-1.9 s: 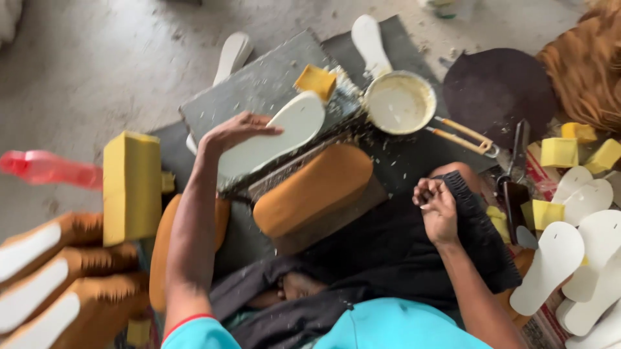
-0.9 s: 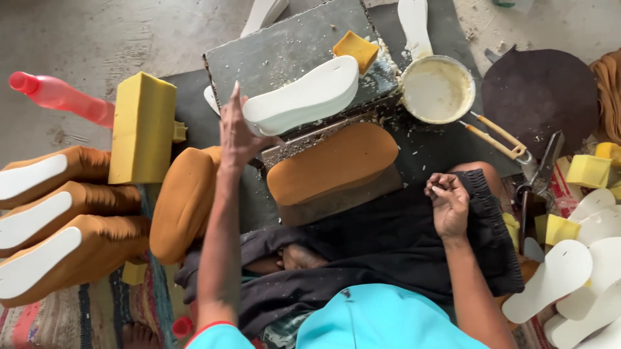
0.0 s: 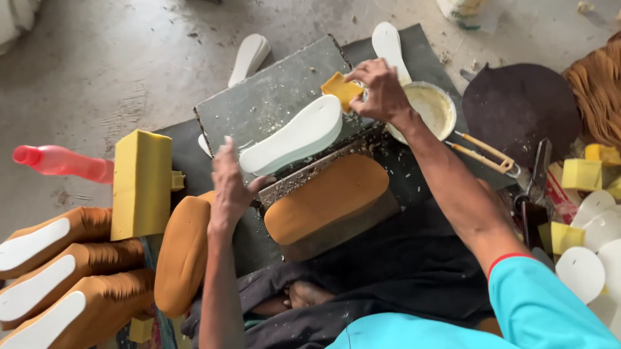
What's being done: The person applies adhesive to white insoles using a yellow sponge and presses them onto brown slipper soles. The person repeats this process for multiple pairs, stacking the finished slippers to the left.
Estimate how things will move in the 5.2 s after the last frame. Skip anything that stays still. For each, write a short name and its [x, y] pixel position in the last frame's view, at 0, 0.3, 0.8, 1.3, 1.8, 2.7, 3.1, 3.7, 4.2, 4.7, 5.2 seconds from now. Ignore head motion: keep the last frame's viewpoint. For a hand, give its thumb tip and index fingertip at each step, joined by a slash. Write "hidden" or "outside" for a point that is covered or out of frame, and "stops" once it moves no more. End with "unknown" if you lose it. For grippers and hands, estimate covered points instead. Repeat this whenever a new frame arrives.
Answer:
yellow glue sponge: [342, 90] [347, 87] [413, 81] [410, 109] [417, 95] [261, 121] [261, 136] [336, 71] [307, 106] [277, 142] [327, 87]
white insole: [293, 132] [293, 132] [293, 132] [293, 132] [293, 132] [293, 132] [293, 132] [293, 132] [293, 132] [293, 132] [270, 138]
left hand: [273, 184]/[232, 142] [263, 173]/[225, 145] [255, 175]/[220, 127] [252, 171]/[249, 150] [246, 173]/[248, 159] [242, 177]/[247, 163] [239, 171]/[245, 163] [250, 156]/[252, 151] [317, 95]/[340, 59] [245, 174]/[246, 161] [214, 165]/[210, 160]
right hand: [360, 92]/[350, 77] [353, 94]/[349, 79] [438, 81]/[423, 77] [421, 117]/[406, 109] [423, 106]/[423, 82] [288, 129]/[261, 119] [280, 155]/[260, 135] [344, 84]/[337, 61] [250, 203]/[244, 186] [301, 160]/[275, 140] [335, 98]/[346, 75]

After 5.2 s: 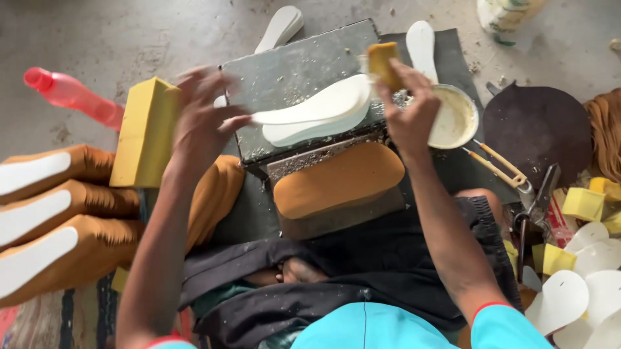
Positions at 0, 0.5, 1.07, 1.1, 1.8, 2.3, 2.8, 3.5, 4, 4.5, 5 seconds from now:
yellow glue sponge: [384, 66] [348, 100] stops
white insole: [313, 107] [288, 179] [336, 179] [335, 178] [338, 175] [338, 175] [334, 173] [336, 185] [336, 185] [336, 185] hidden
brown slipper sole: [187, 202] [187, 202] [187, 202] [187, 202] [187, 202] [187, 202] [187, 202] [187, 206] [195, 216] [312, 248] [341, 183]
left hand: [251, 123]/[249, 116] [225, 205]/[221, 195] [286, 195]/[268, 180] [285, 196]/[267, 181] [294, 192]/[279, 182] [292, 193]/[278, 183] [276, 194]/[276, 170] [175, 194]/[170, 193] [184, 206]/[169, 204] [299, 265]/[310, 249] [283, 195]/[280, 188]
right hand: [383, 81]/[398, 60] [353, 152]/[350, 141] [385, 166]/[397, 149] [384, 167]/[396, 149] [375, 184]/[369, 171] [363, 193]/[354, 173] [374, 179]/[375, 170] [349, 312]/[345, 307] [367, 275]/[368, 275] [334, 252]/[332, 216] [383, 173]/[390, 166]

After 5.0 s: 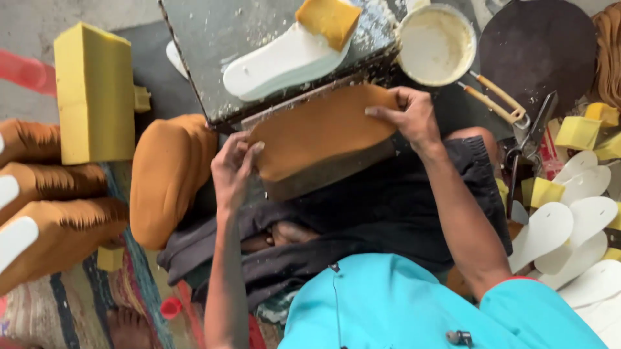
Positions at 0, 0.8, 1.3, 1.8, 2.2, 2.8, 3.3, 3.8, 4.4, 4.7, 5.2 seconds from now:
yellow glue sponge: [328, 20] [328, 20] [434, 30] [431, 13] [297, 5] [311, 1] [291, 95] [389, 7] [340, 49] stops
white insole: [284, 60] [284, 60] [284, 60] [284, 60] [284, 60] [284, 60] [284, 60] [289, 45] [271, 165] [322, 126] [311, 143]
brown slipper sole: [323, 129] [307, 137] stops
left hand: [259, 148]/[255, 141] [237, 144]/[220, 135] [234, 93]/[222, 74] [233, 100]/[227, 78] [226, 96]/[228, 82] [261, 12]/outside [266, 31]/outside [228, 89]/[228, 84] [206, 199]/[199, 193] [266, 160]/[238, 139] [257, 166]/[238, 153]
right hand: [371, 110]/[378, 100] [365, 76]/[386, 64] [426, 44]/[442, 16] [421, 43]/[433, 18] [317, 37]/[296, 4] [319, 26]/[327, 16] [293, 119]/[279, 97] [384, 35]/outside [338, 136]/[338, 119] [377, 100]/[391, 90] [366, 118]/[381, 101]

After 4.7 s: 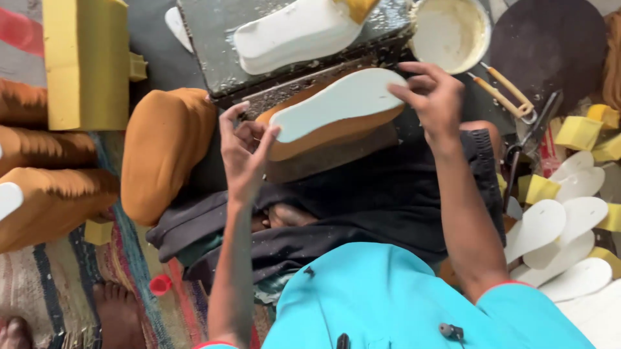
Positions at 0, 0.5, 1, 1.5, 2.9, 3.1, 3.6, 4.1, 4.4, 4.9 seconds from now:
yellow glue sponge: [359, 9] [359, 9] [359, 9] [359, 9] [359, 9] [359, 9] [359, 9] outside [446, 33] outside
white insole: [336, 104] [321, 121] [329, 121] [328, 121] hidden hidden hidden hidden hidden hidden
brown slipper sole: [153, 157] [153, 157] [153, 157] [153, 157] [338, 116] [336, 126] [328, 121] stops
left hand: [275, 134]/[248, 110] [263, 141]/[244, 128] [280, 141]/[261, 128] [279, 142]/[263, 130] [277, 147]/[271, 129] [270, 145]/[263, 132] [258, 132]/[246, 122] [248, 73]/[238, 59] [250, 74]/[244, 60] [243, 71]/[254, 61]
right hand: [391, 85]/[405, 76] [377, 103]/[394, 88] [387, 110]/[381, 111] [369, 145]/[342, 116] [390, 105]/[395, 98] [379, 120]/[383, 110] [395, 98]/[423, 87] [433, 35]/[447, 3] [435, 59]/[444, 41] [366, 5]/outside

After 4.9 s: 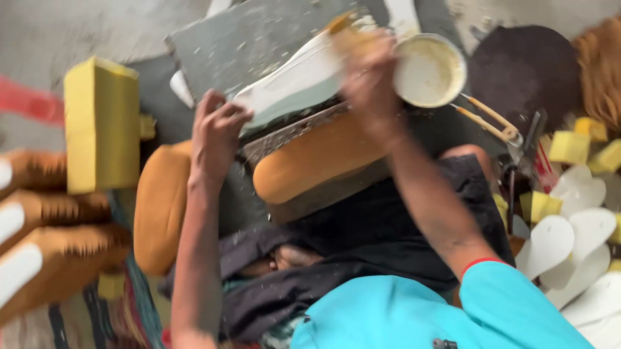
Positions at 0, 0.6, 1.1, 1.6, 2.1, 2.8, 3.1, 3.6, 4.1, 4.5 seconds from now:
yellow glue sponge: [349, 35] [309, 74] [324, 103] [372, 43] [336, 43] [333, 81] stops
white insole: [291, 79] [291, 79] [291, 79] [298, 91] [269, 109] [330, 173] [323, 167] [325, 167] [327, 170] [315, 159]
left hand: [243, 124]/[252, 115] [298, 57]/[300, 37] [266, 84]/[272, 57] [250, 135]/[249, 127] [206, 146]/[201, 134] [268, 206]/[251, 193] [268, 195]/[250, 180] [276, 187]/[259, 176] [280, 195]/[264, 174] [152, 178]/[136, 172]
right hand: [351, 58]/[351, 42] [318, 85]/[315, 64] [326, 129]/[308, 100] [373, 64]/[360, 46] [348, 63]/[354, 38] [378, 158]/[393, 152] [368, 154]/[382, 136] [357, 175]/[346, 157] [358, 179]/[346, 162] [453, 157]/[440, 156]

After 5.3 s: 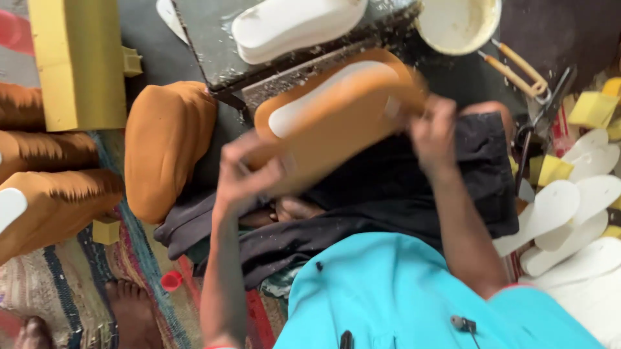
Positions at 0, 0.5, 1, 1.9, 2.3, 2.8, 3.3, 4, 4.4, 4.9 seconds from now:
yellow glue sponge: outside outside outside outside outside outside [311, 47] outside outside [378, 18]
white insole: [299, 20] [299, 20] [299, 20] [299, 20] [299, 20] [299, 20] [299, 20] outside [244, 75] [358, 111]
brown slipper sole: [338, 128] [340, 108] [331, 100] stops
left hand: [283, 175]/[282, 161] [272, 135]/[267, 124] [239, 73]/[223, 56] [251, 59]/[246, 41] [248, 52]/[254, 37] outside outside [239, 46]/[240, 30] [170, 131]/[159, 120] [288, 142]/[271, 128]
right hand: [388, 117]/[389, 105] [384, 96]/[395, 86] [379, 9]/outside [406, 0]/outside outside outside [314, 75]/[299, 39] outside [341, 36]/outside [410, 99]/[424, 81]

